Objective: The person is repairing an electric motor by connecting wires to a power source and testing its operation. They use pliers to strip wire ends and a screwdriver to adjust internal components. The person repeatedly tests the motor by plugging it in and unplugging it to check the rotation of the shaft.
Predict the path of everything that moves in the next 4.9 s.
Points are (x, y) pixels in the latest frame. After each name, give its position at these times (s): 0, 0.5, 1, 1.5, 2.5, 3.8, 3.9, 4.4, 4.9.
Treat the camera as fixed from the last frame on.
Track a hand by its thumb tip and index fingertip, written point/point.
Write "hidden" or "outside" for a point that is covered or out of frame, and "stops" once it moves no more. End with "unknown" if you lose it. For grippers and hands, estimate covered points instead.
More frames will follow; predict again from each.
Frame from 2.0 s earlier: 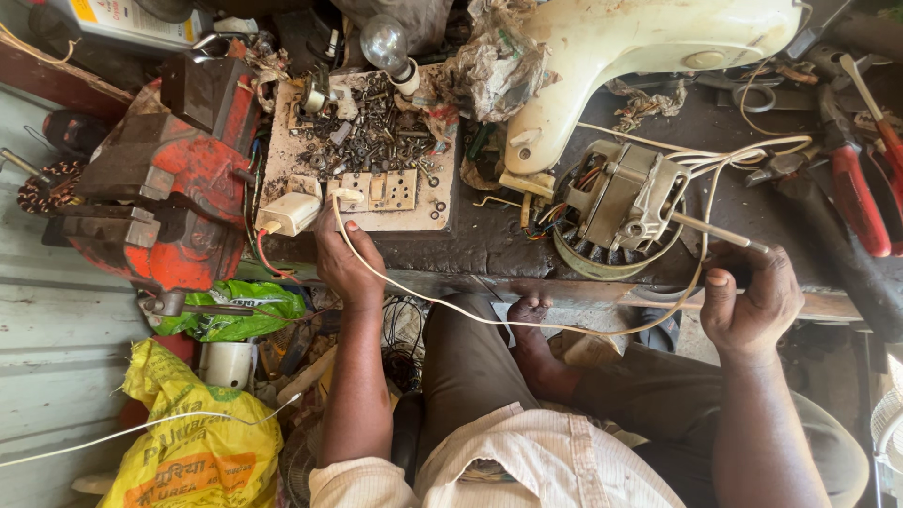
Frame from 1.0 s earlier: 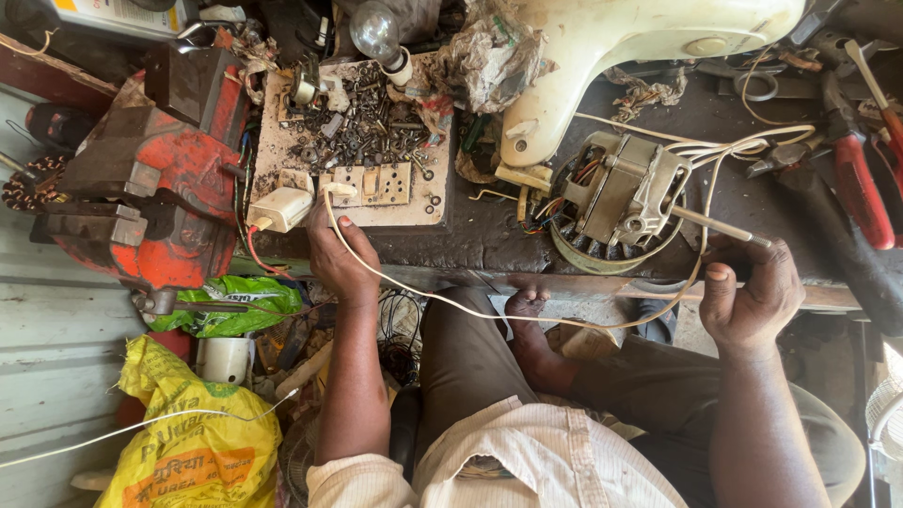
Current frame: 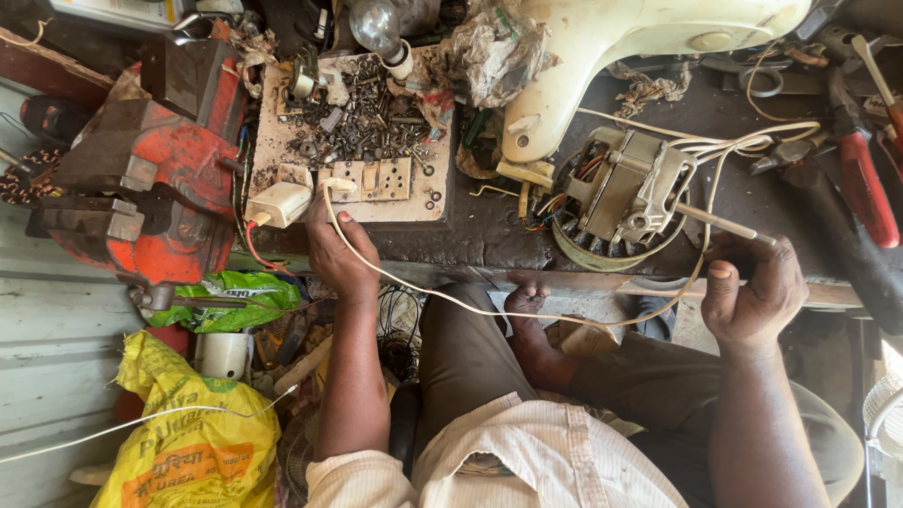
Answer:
left hand: (340, 213)/(327, 197) (338, 214)/(324, 197) (339, 210)/(325, 194) (339, 211)/(325, 195) (628, 223)/(612, 157) (665, 227)/(627, 155) stops
right hand: (712, 256)/(734, 248) (754, 279)/(816, 226) (632, 240)/(656, 180) (633, 224)/(656, 177) (633, 208)/(654, 151) (641, 205)/(651, 146) stops

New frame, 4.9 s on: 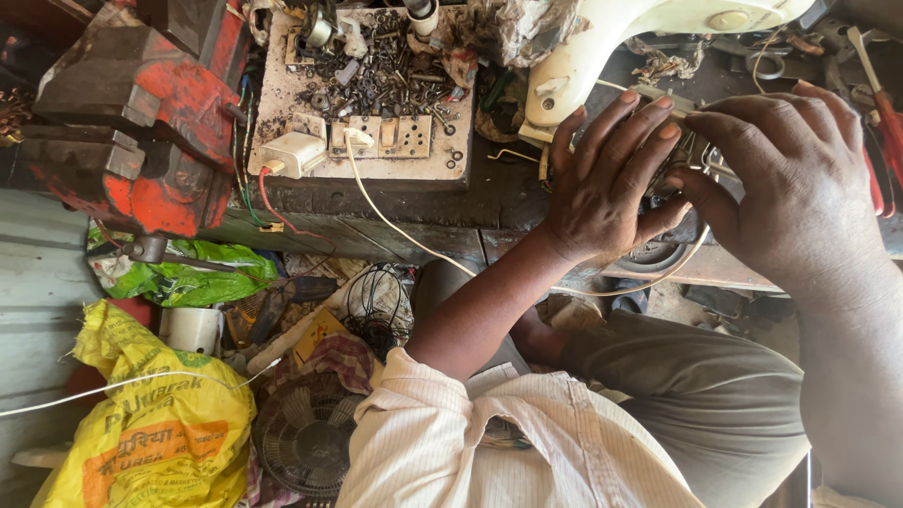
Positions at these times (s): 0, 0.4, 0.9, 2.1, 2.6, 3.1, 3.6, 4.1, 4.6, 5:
right hand: (679, 175)/(697, 121) (679, 173)/(700, 121) (679, 174)/(699, 122) (672, 179)/(697, 119) (678, 172)/(703, 124) (683, 167)/(715, 101) (684, 171)/(715, 97) (680, 171)/(712, 94) (683, 170)/(706, 103) (679, 167)/(706, 111)

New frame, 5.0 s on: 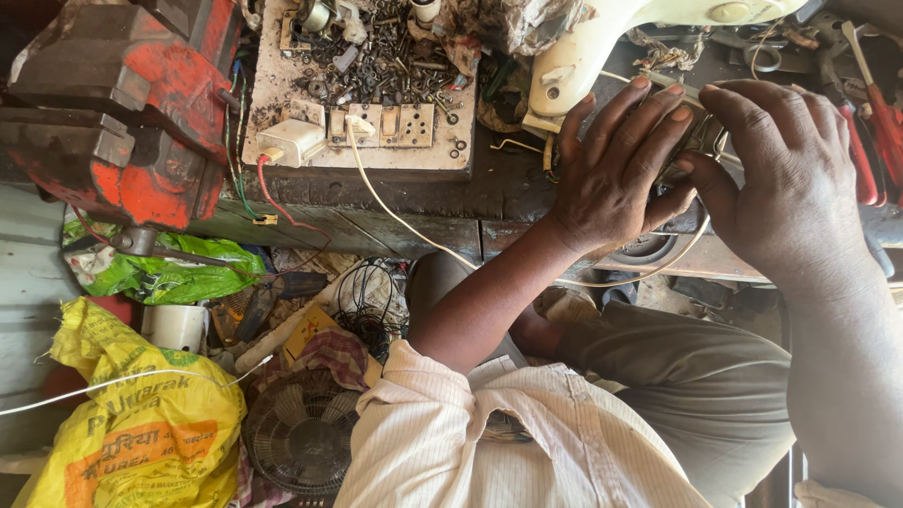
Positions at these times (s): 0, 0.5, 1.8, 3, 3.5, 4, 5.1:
left hand: (697, 183)/(681, 113) (697, 184)/(678, 110) (612, 227)/(583, 170) (595, 204)/(552, 133) (599, 203)/(559, 135) (613, 199)/(579, 126) (658, 201)/(611, 121)
right hand: (687, 158)/(717, 100) (687, 156)/(705, 116) (730, 291)/(764, 271) (841, 230)/(823, 186) (833, 209)/(815, 175) (813, 226)/(805, 199) (783, 209)/(777, 184)

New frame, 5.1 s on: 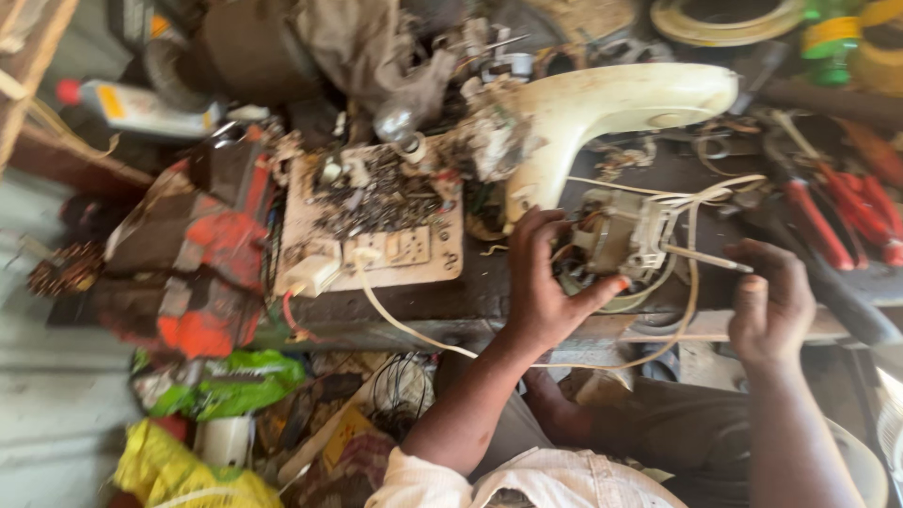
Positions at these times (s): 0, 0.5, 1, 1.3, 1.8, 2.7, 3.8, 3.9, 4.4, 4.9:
metal electric motor with shaft: (624, 234) (624, 234) (624, 234) (624, 234) (646, 231) (645, 236) (634, 230) (635, 230) (632, 233) (625, 234)
dirty crumpled rag: (490, 133) (509, 118) (507, 134) (504, 155) (500, 212) stops
left hand: (623, 282)/(568, 222) (512, 129)/(486, 83) (519, 140)/(492, 117) (511, 144)/(505, 127) (566, 233)/(559, 205) (632, 290)/(576, 208) (647, 277)/(583, 210) (646, 276)/(582, 209) (645, 281)/(584, 212) (641, 283)/(584, 216)
right hand: (750, 276)/(748, 251) (743, 269)/(749, 249) (716, 276)/(729, 256) (693, 273)/(713, 248) (677, 270)/(718, 231) (754, 277)/(770, 245) (743, 274)/(764, 235) (742, 275)/(763, 236) (744, 283)/(764, 240) (742, 288)/(761, 242)

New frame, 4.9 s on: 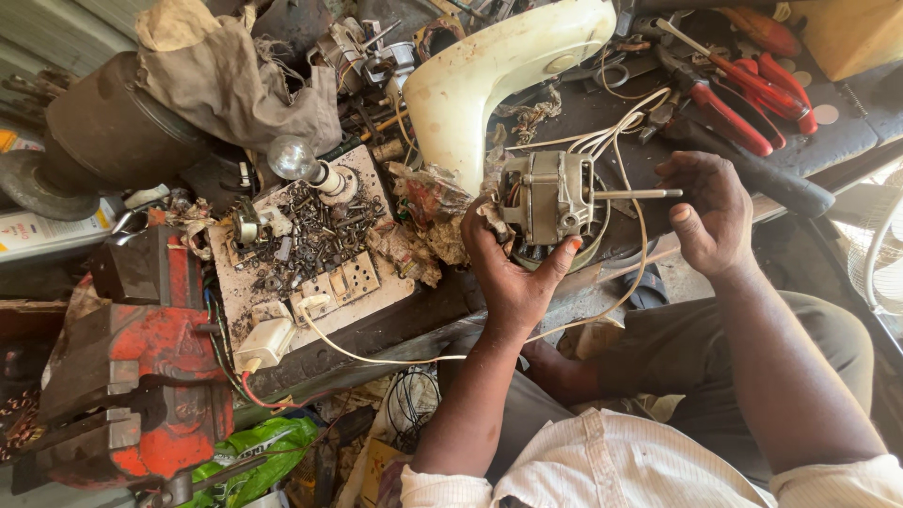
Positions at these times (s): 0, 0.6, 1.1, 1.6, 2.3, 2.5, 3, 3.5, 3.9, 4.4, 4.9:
metal electric motor with shaft: (547, 198) (536, 200) (535, 203) (530, 205) (540, 201) (540, 201) (540, 200) (541, 201) (545, 199) (570, 195) (568, 201)
left hand: (576, 243)/(498, 197) (569, 246)/(489, 198) (559, 252)/(479, 202) (555, 253)/(473, 200) (561, 250)/(483, 198) (559, 250)/(488, 200) (558, 250)/(487, 200) (560, 253)/(487, 201) (566, 252)/(489, 204) (506, 227)/(500, 201) (384, 224)/(384, 217)
right hand: (675, 213)/(681, 156) (668, 219)/(678, 162) (666, 231)/(679, 167) (665, 232)/(674, 168) (669, 235)/(675, 170) (670, 236)/(676, 170) (668, 235)/(676, 170) (670, 238)/(677, 173) (671, 233)/(677, 169) (692, 234)/(701, 170) (678, 208)/(691, 170)

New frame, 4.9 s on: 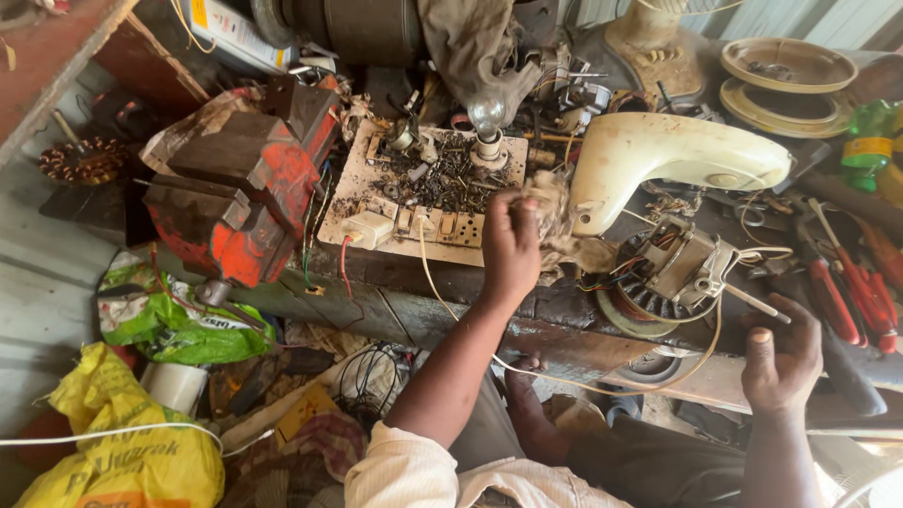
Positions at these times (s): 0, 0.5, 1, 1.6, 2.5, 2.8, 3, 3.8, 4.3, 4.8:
dirty crumpled rag: (560, 226) (577, 241) (603, 391) (634, 422) (636, 433) (661, 431) (652, 437) (645, 462) (620, 437) (612, 439)
left hand: (532, 204)/(532, 199) (563, 242)/(568, 218) (600, 414)/(610, 379) (596, 418)/(636, 395) (651, 446)/(648, 432) (643, 422)/(643, 378) (651, 426)/(651, 377) (643, 483)/(676, 436) (620, 461)/(642, 431) (594, 452)/(630, 401)
right hand: (762, 330)/(780, 311) (782, 449)/(796, 419) (635, 464)/(636, 371) (623, 435)/(639, 388) (634, 456)/(636, 397) (653, 454)/(661, 403) (614, 447)/(626, 409) (664, 433)/(613, 432) (616, 443)/(596, 444) (618, 465)/(622, 449)

